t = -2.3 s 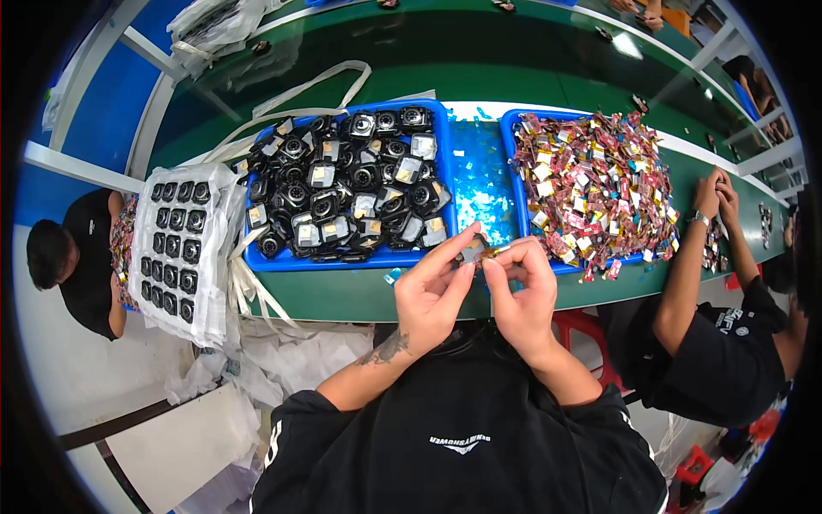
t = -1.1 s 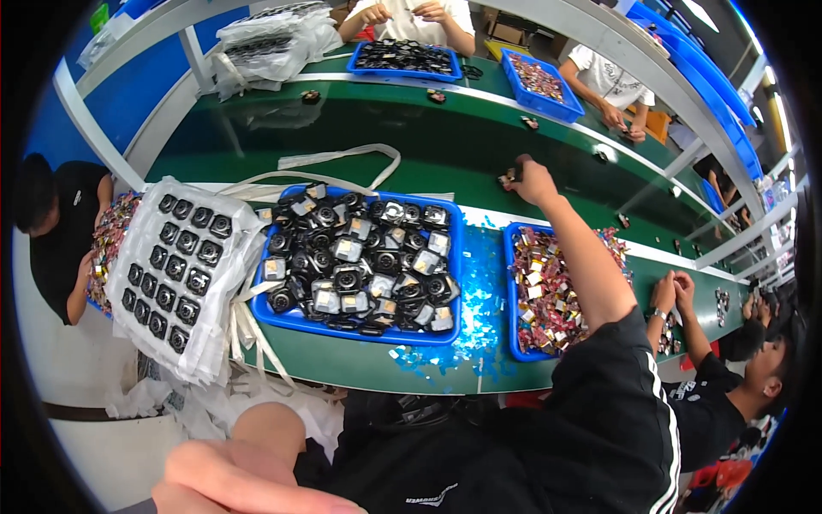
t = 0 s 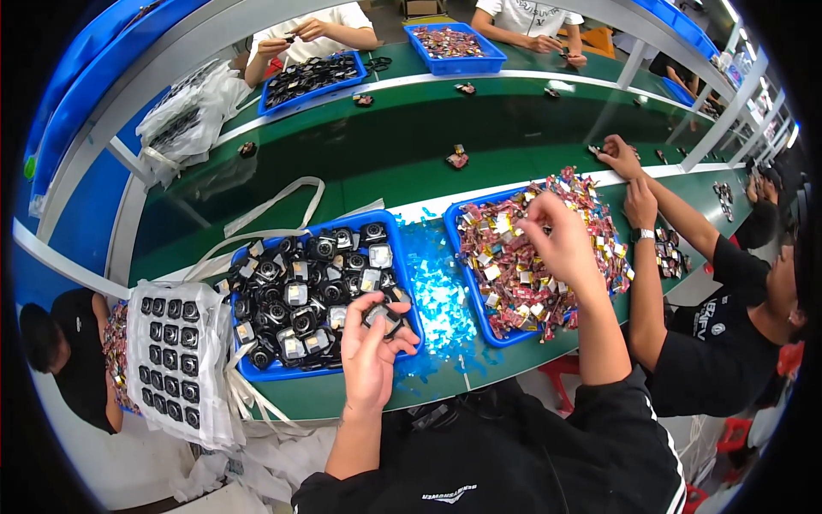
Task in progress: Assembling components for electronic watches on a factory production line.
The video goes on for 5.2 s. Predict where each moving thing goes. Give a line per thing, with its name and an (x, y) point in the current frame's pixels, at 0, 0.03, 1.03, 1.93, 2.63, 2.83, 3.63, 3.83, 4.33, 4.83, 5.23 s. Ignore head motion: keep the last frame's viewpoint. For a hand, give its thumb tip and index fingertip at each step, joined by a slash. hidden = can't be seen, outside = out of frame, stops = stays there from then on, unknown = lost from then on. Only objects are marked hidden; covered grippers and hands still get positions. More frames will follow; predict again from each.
black watch case: (383, 320) (382, 319) (437, 285) (419, 289) (413, 299) (418, 312) (414, 341) (403, 331) (389, 313) (379, 319) (406, 315)
red circuit board with battery: (524, 227) (520, 230) (479, 281) (455, 300) (446, 295) (455, 312) (442, 329) (444, 337) (457, 328) (455, 332) (453, 336)
left hand: (375, 315)/(383, 301) (378, 316)/(384, 300) (475, 297)/(475, 281) (441, 273)/(449, 273) (449, 306)/(444, 303) (453, 324)/(447, 318) (429, 336)/(432, 326) (439, 336)/(435, 331) (404, 324)/(388, 289) (385, 325)/(371, 306) (363, 296)/(355, 286)
right hand: (521, 230)/(528, 222) (524, 228)/(531, 220) (483, 291)/(483, 279) (456, 314)/(463, 270) (513, 268)/(509, 250) (462, 302)/(459, 300) (448, 299)/(454, 295) (453, 303)/(452, 293) (458, 316)/(450, 313) (408, 336)/(402, 329) (427, 326)/(421, 316)

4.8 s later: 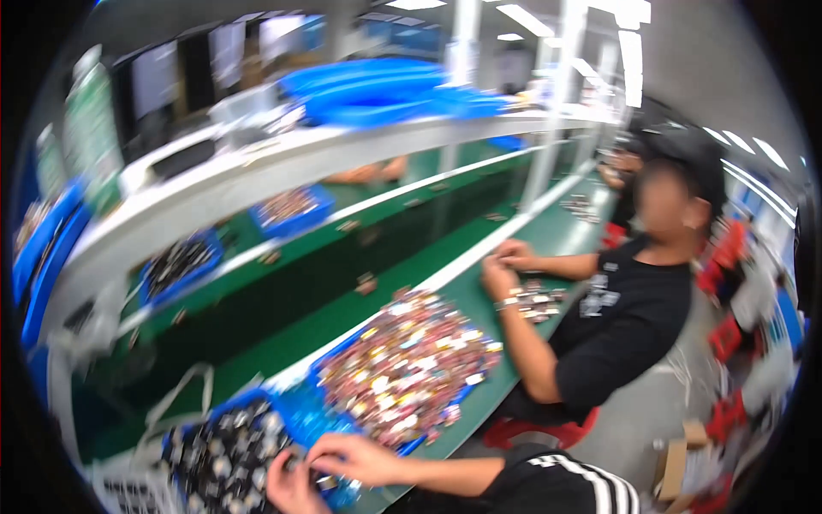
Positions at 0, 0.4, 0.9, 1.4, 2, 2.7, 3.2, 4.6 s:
black watch case: (295, 460) (311, 452) (333, 440) (322, 445) (329, 451) (318, 462) (324, 471) (332, 463)
left hand: (302, 464)/(286, 451) (277, 445)/(269, 438) (339, 452)/(331, 435) (337, 460)/(330, 443) (338, 464)/(334, 448) (346, 471)/(340, 457) (355, 478)/(353, 469) (352, 477)/(330, 442)
right hand: (319, 468)/(313, 463) (329, 457)/(322, 450) (353, 453)/(352, 446) (345, 452)/(343, 446) (346, 456)/(363, 448) (363, 467)/(361, 459) (361, 464)/(359, 452) (357, 459)/(347, 439)

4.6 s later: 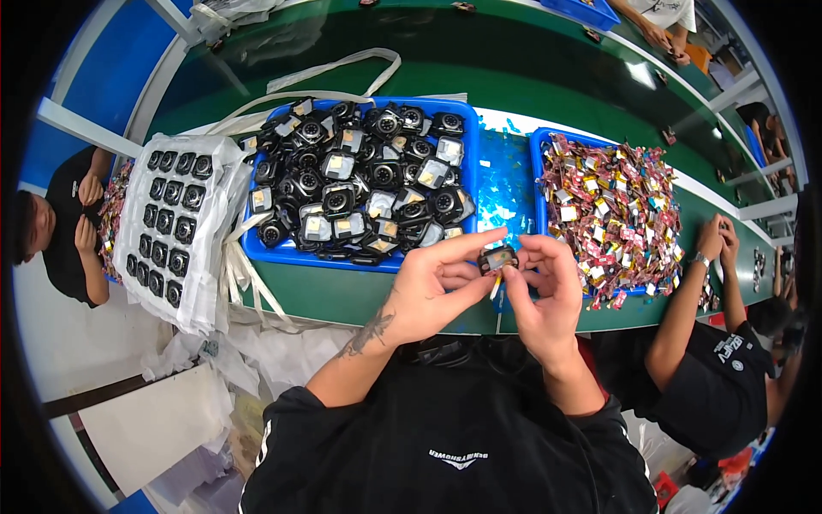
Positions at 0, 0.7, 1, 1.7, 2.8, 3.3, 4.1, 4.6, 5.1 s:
black watch case: (497, 260) (494, 94) (509, 87) (615, 91) stops
red circuit board with battery: (498, 275) (486, 97) (503, 85) (611, 86) stops
black watch case: hidden hidden hidden (453, 268) (448, 247) (446, 239) (525, 234) (494, 235) (485, 244)
red circuit board with battery: hidden hidden hidden hidden hidden (559, 145) (551, 259) (522, 258) (506, 277)
left hand: (484, 286)/(495, 228) (400, 223)/(394, 171) (374, 193)/(381, 173) (437, 261)/(449, 248) (452, 264)/(462, 245) (452, 258)/(468, 251) (543, 274)/(542, 252) (513, 268)/(515, 252) (497, 273)/(506, 268)
right hand: (506, 270)/(520, 240) (500, 102)/(507, 83) (504, 92)/(519, 81) (505, 272)/(510, 252) (591, 167)/(588, 151) (572, 169)/(566, 156) (559, 256)/(555, 249) (534, 253)/(542, 250) (517, 271)/(512, 251)

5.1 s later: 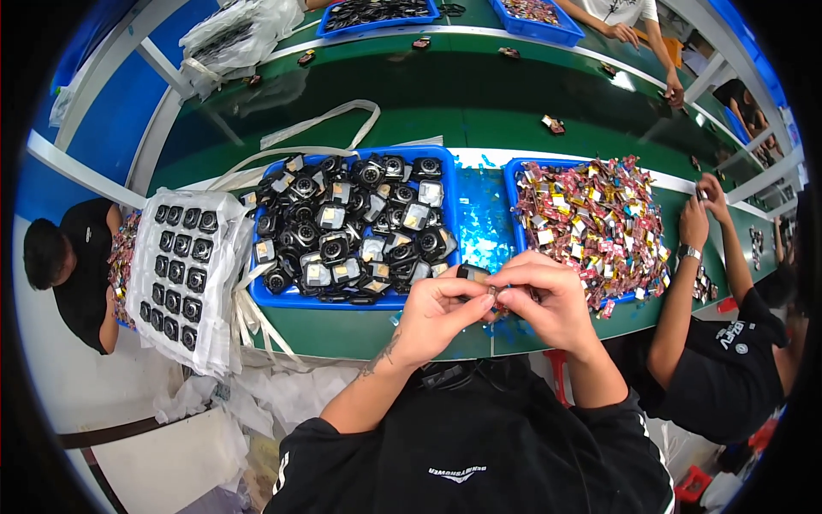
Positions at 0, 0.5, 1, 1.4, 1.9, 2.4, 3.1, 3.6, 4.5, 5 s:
black watch case: (473, 275) (477, 263) (483, 266) (487, 273) (480, 267) (473, 276) (474, 286) (484, 292) (465, 280) (494, 126)
red circuit board with battery: (495, 302) (486, 290) (485, 297) (492, 304) (483, 298) (490, 310) (491, 302) (484, 304) (471, 298) (487, 121)
left hand: (485, 300)/(494, 295) (473, 284)/(468, 238) (476, 291)/(476, 250) (476, 295)/(478, 255) (464, 278)/(472, 247) (476, 308)/(490, 286) (475, 313)/(477, 304) (481, 310)/(486, 272) (474, 292)/(472, 256) (415, 262)/(406, 238)
right hand: (503, 296)/(497, 278) (491, 280)/(493, 273) (486, 283)/(489, 272) (487, 285)/(492, 283) (484, 300)/(503, 278) (503, 310)/(501, 300) (510, 301)/(508, 293) (496, 297)/(513, 280) (487, 289)/(494, 262) (490, 129)/(500, 117)

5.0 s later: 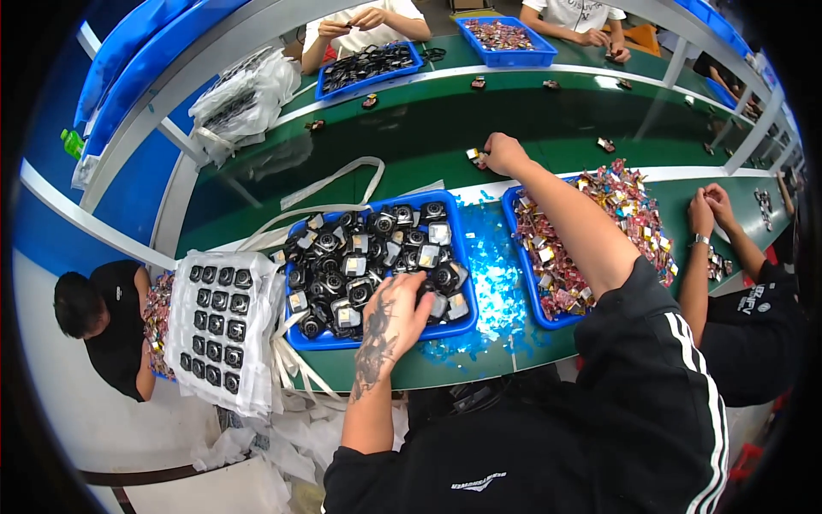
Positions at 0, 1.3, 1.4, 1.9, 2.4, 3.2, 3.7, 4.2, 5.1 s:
black watch case: (482, 159) (516, 156) stops
red circuit board with battery: (475, 155) (512, 152) stops
black watch case: hidden (397, 261) (390, 254) (483, 276) (482, 313) (466, 306) (470, 284) (492, 289) (490, 302)
red circuit board with battery: hidden (622, 214) (615, 209) (539, 284) (515, 302) (496, 298) (498, 317) (497, 319) (491, 334)
left hand: (429, 295)/(418, 275) (396, 270)/(400, 255) (396, 259)/(399, 246) (498, 287)/(499, 261) (511, 312)/(508, 301) (490, 302)/(492, 301) (466, 288)/(459, 257) (485, 310)/(486, 272) (479, 320)/(480, 284)
right hand: (482, 161)/(490, 148) (624, 221)/(622, 213) (628, 217)/(625, 210) (560, 275)/(553, 263) (518, 298)/(520, 286) (505, 287)/(493, 272) (505, 310)/(500, 299) (497, 296)/(499, 292) (490, 310)/(512, 290)

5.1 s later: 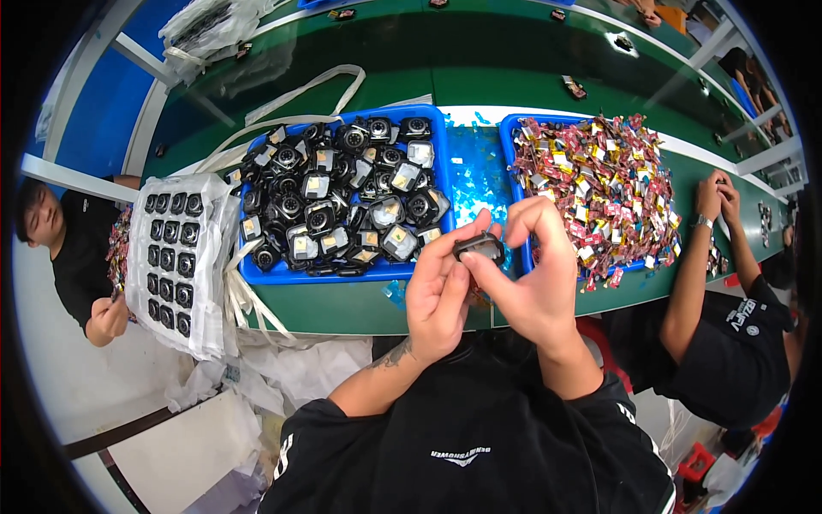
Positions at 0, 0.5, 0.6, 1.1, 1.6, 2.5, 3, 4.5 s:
black watch case: (478, 249) (483, 250) (483, 245) (465, 230) (465, 266) (464, 260) (467, 261) (472, 78)
red circuit board with battery: (475, 289) (470, 292) (470, 287) (473, 269) (485, 298) (482, 269) (483, 268) (467, 71)
left hand: (462, 269)/(467, 224) (467, 269)/(472, 234) (468, 266)/(469, 230) (457, 250)/(462, 211) (457, 292)/(470, 275) (473, 286)/(476, 261) (468, 281)/(455, 231) (332, 186)/(330, 171)
right hand: (477, 258)/(507, 238) (476, 257)/(487, 223) (473, 258)/(483, 221) (489, 283)/(487, 269) (498, 292)/(498, 281) (485, 283)/(492, 273) (480, 273)/(495, 267) (395, 183)/(396, 168)

